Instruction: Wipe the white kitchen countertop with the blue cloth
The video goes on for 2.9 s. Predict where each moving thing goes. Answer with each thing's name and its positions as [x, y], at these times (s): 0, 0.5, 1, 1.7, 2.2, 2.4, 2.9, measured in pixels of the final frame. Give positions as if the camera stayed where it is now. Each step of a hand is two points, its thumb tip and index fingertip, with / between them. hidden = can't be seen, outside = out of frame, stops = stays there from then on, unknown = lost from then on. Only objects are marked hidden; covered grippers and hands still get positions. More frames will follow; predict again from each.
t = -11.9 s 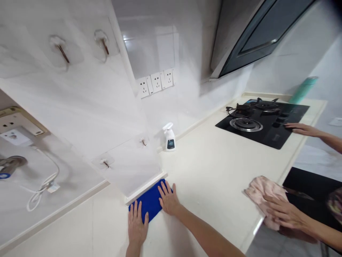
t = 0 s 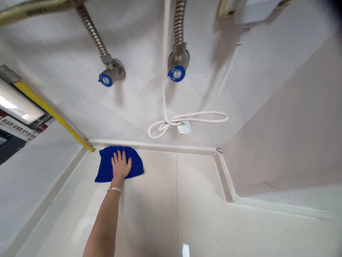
blue cloth: [119, 164] [169, 169] [201, 187] outside outside outside outside
left hand: [130, 158]/[123, 151] [182, 168]/[178, 156] [215, 194]/[214, 179] outside outside outside outside/[249, 253]

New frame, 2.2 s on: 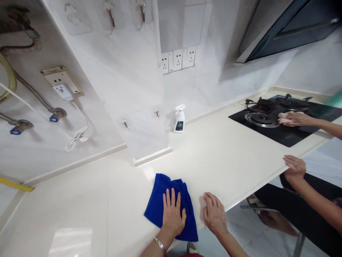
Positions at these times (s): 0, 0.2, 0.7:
blue cloth: [171, 206] [177, 199] [134, 200]
left hand: [183, 211]/[180, 193] [189, 205]/[188, 188] [138, 197]/[138, 186]
right hand: [208, 208]/[203, 198] [208, 208]/[204, 199] [214, 197]/[215, 187]

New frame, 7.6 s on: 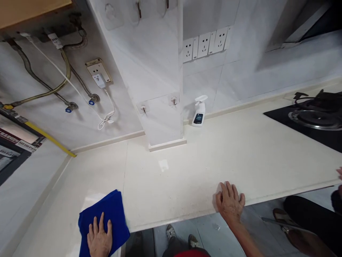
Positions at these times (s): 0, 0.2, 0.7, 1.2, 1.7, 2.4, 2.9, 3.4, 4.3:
blue cloth: [104, 224] [100, 217] [155, 198] [196, 184] [170, 201] [141, 208] [190, 193] [210, 188] [137, 173]
left hand: [107, 220]/[100, 214] [105, 213]/[98, 210] [163, 198]/[158, 186] [210, 192]/[206, 177] [172, 223]/[176, 201] [148, 227]/[152, 205] [199, 213]/[204, 193] [219, 208]/[224, 187] [144, 173]/[138, 165]
right hand: [220, 194]/[221, 184] [219, 193]/[221, 184] [220, 192]/[221, 183] [222, 191]/[222, 180] [222, 192]/[222, 182] [221, 192]/[222, 182] [252, 205]/[243, 198] [225, 213]/[218, 204] [200, 194]/[197, 184]

